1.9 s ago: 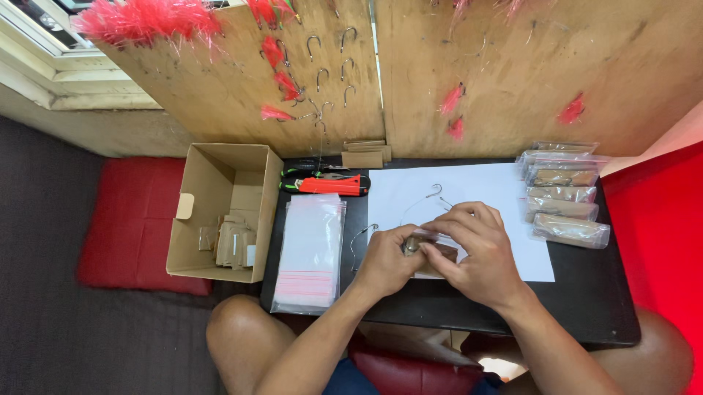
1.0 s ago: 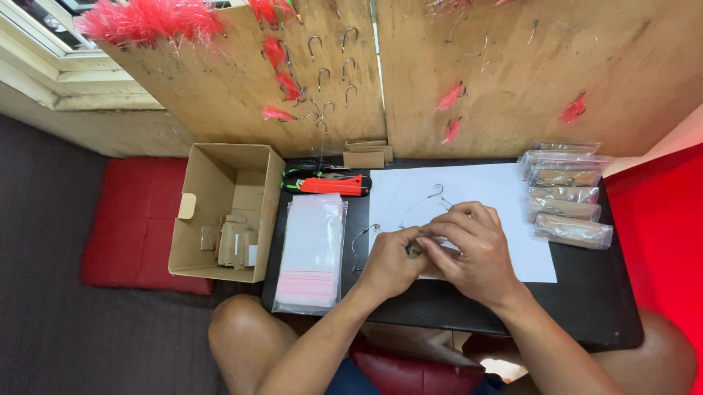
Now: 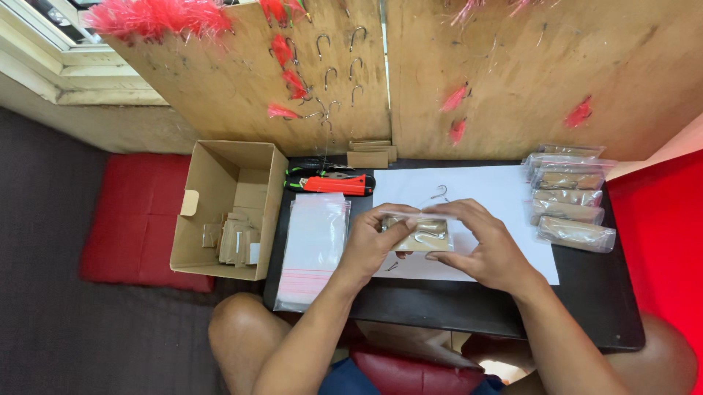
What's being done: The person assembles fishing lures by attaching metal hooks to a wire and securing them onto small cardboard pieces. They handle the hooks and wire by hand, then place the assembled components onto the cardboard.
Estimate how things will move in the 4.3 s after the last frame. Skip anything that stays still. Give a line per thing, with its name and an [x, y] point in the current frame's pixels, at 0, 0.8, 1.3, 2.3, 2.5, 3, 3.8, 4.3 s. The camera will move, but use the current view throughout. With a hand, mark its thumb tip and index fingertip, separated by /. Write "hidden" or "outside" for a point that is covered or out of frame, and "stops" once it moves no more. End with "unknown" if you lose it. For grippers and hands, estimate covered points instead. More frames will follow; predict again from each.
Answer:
clear bag with cardboard hook card: [418, 233] [427, 226] [428, 222] [437, 226] [467, 233] [587, 231] [613, 218] [611, 232]
left hand: [416, 222]/[418, 211] [417, 225]/[419, 223] [417, 219]/[416, 217] [421, 224]/[420, 216] [444, 237]/[443, 221] [543, 235]/[537, 223] [556, 228]/[552, 194] [568, 241]/[555, 183]
right hand: [429, 254]/[431, 205] [438, 228]/[435, 227] [442, 219]/[439, 221] [452, 221]/[449, 221] [479, 231]/[481, 217] [589, 240]/[592, 232] [593, 238]/[610, 200] [580, 245]/[623, 192]

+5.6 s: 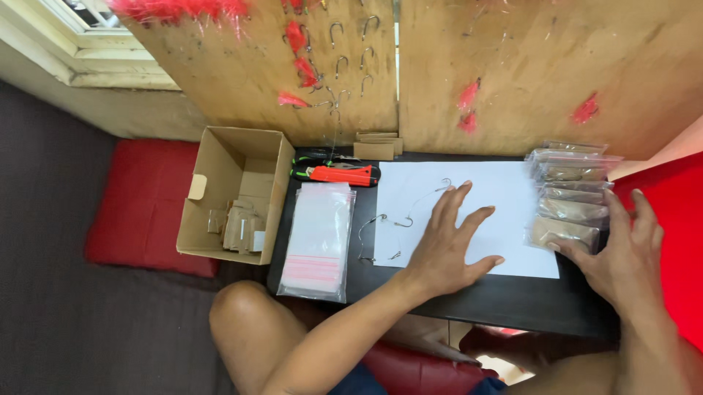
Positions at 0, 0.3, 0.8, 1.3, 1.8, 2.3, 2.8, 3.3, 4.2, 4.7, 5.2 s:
clear bag with cardboard hook card: [564, 235] [576, 247] stops
line rig with metal fishing hooks: [405, 222] [405, 222] [405, 222] [405, 222] [405, 222] [416, 218] [431, 215] [469, 211] [471, 212] [463, 208] [457, 206]
left hand: [501, 260]/[492, 211] [361, 214]/[355, 195] [352, 225]/[343, 209] [356, 219]/[348, 200] [398, 195]/[401, 182] [386, 223]/[391, 211] [392, 213]/[393, 207] [468, 206]/[477, 204] [459, 218]/[457, 226] [452, 215]/[451, 226] [449, 212]/[449, 218]
right hand: [555, 246]/[611, 191] [519, 212]/[538, 189] [365, 186]/[358, 181] [417, 171]/[415, 162] [452, 174]/[450, 163] [476, 204]/[478, 197] [516, 197]/[514, 195] [494, 208]/[489, 206] [500, 208]/[494, 206] [501, 218]/[489, 213] [497, 221]/[487, 211]

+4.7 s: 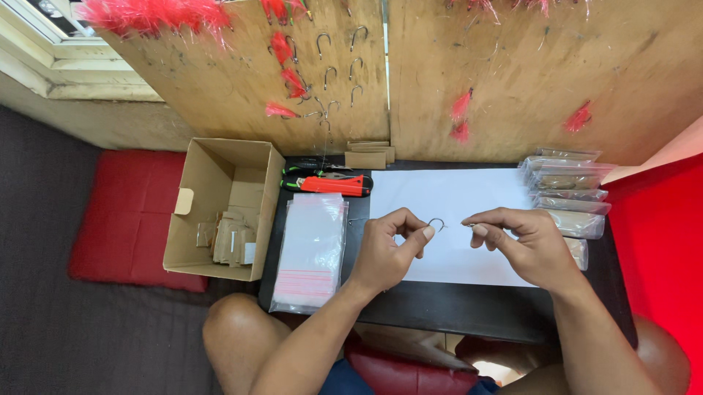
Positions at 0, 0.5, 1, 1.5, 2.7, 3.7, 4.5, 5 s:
line rig with metal fishing hooks: [438, 224] [432, 222] [442, 233] [447, 250] [448, 233] [441, 224] [439, 213] [432, 224]
left hand: [430, 229]/[429, 240] [426, 226]/[427, 231] [435, 239]/[433, 246] [434, 252]/[438, 260] [426, 248]/[432, 241] [410, 262]/[427, 211] [389, 220]/[398, 217] [401, 229]/[403, 223]
right hand: [477, 227]/[465, 223] [474, 231]/[463, 223] [451, 241]/[448, 225] [462, 247]/[457, 250] [515, 214]/[512, 212] [542, 194]/[539, 191] [556, 197]/[557, 197] [537, 224]/[547, 226]

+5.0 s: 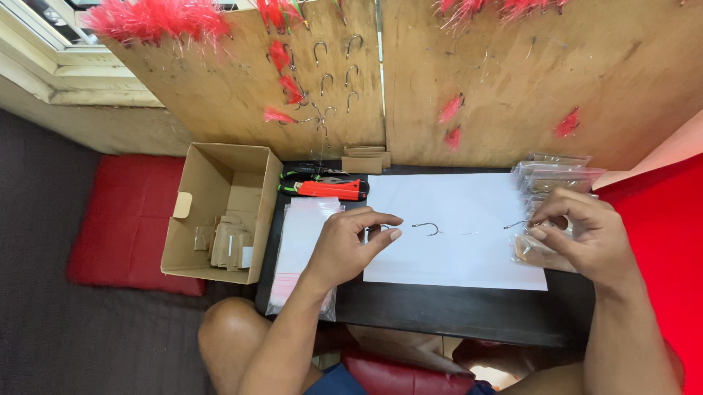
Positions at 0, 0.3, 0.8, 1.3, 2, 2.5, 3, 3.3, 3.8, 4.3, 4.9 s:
line rig with metal fishing hooks: [428, 227] [425, 227] [429, 224] [425, 218] [425, 212] [426, 206] [425, 217] [427, 216] [427, 216] [442, 205] [440, 245]
left hand: [398, 231]/[400, 226] [393, 227]/[392, 232] [395, 224]/[395, 231] [391, 218]/[393, 222] [375, 207]/[379, 210] [375, 206]/[379, 210] [372, 207]/[375, 216] [376, 211]/[379, 220] [384, 218]/[396, 221] [396, 216]/[409, 210] [431, 212]/[425, 211]
right hand: [532, 227]/[541, 229] [523, 229]/[534, 235] [528, 220]/[541, 227] [528, 213]/[531, 219] [518, 227]/[509, 220] [529, 207]/[523, 208] [524, 231]/[522, 238] [527, 223]/[525, 228] [549, 206]/[540, 198] [505, 206]/[495, 206] [488, 215]/[475, 213]

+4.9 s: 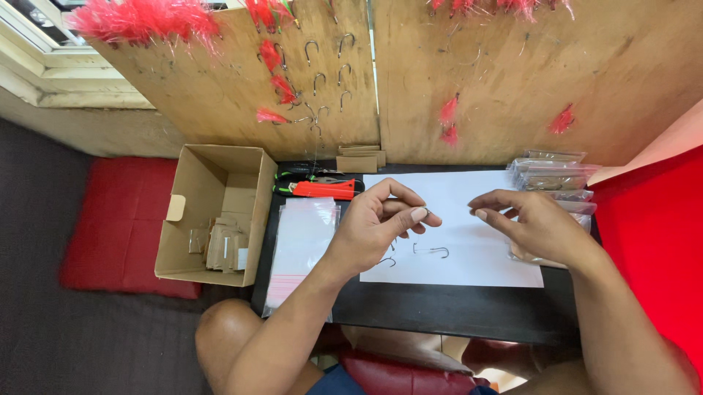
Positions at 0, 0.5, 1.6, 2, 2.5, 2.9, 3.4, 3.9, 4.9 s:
line rig with metal fishing hooks: [433, 244] [435, 245] [449, 215] [436, 238] [443, 227] [444, 224] [444, 224] [447, 225] [450, 232]
left hand: [423, 211]/[417, 210] [438, 222]/[436, 213] [411, 232]/[409, 217] [396, 225]/[394, 218] [396, 247]/[396, 243] [405, 233]/[402, 242] [402, 236]/[405, 232] [412, 237]/[420, 226] [401, 246]/[401, 239]
right hand: [481, 212]/[469, 210] [435, 238]/[427, 213] [491, 205]/[481, 211] [466, 243]/[459, 255] [489, 215]/[486, 226] [487, 212]/[488, 225] [483, 213]/[478, 224] [462, 217]/[455, 216] [465, 234]/[461, 226]

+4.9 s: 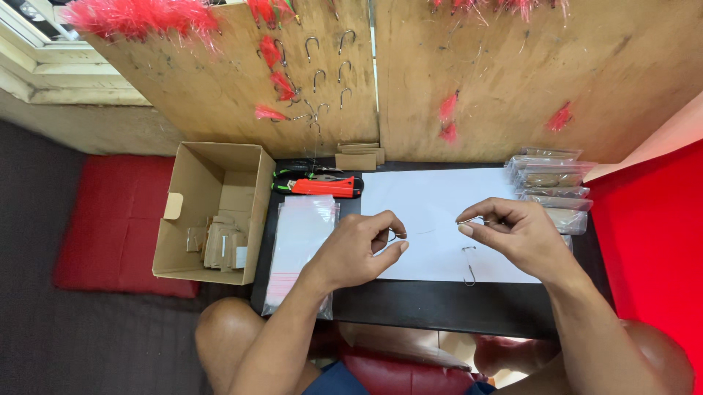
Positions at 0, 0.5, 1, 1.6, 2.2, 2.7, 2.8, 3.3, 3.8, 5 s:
line rig with metal fishing hooks: [450, 230] [457, 238] [460, 235] [456, 230] [445, 208] [440, 192] [438, 192] [397, 191] [390, 222] [410, 217]
left hand: [402, 244]/[402, 237] [416, 237]/[402, 241] [414, 234]/[402, 246] [402, 228]/[403, 241] [387, 219]/[402, 193] [369, 196]/[376, 168] [364, 192]/[373, 167] [371, 198]/[376, 166] [381, 210]/[382, 176] [364, 228]/[367, 228]
right hand: [465, 232]/[461, 224] [464, 226]/[463, 225] [467, 232]/[471, 236] [467, 227]/[462, 227] [465, 200]/[458, 197] [451, 197]/[443, 183] [447, 202]/[440, 183] [435, 214]/[439, 171] [393, 213]/[387, 199] [433, 217]/[427, 211]

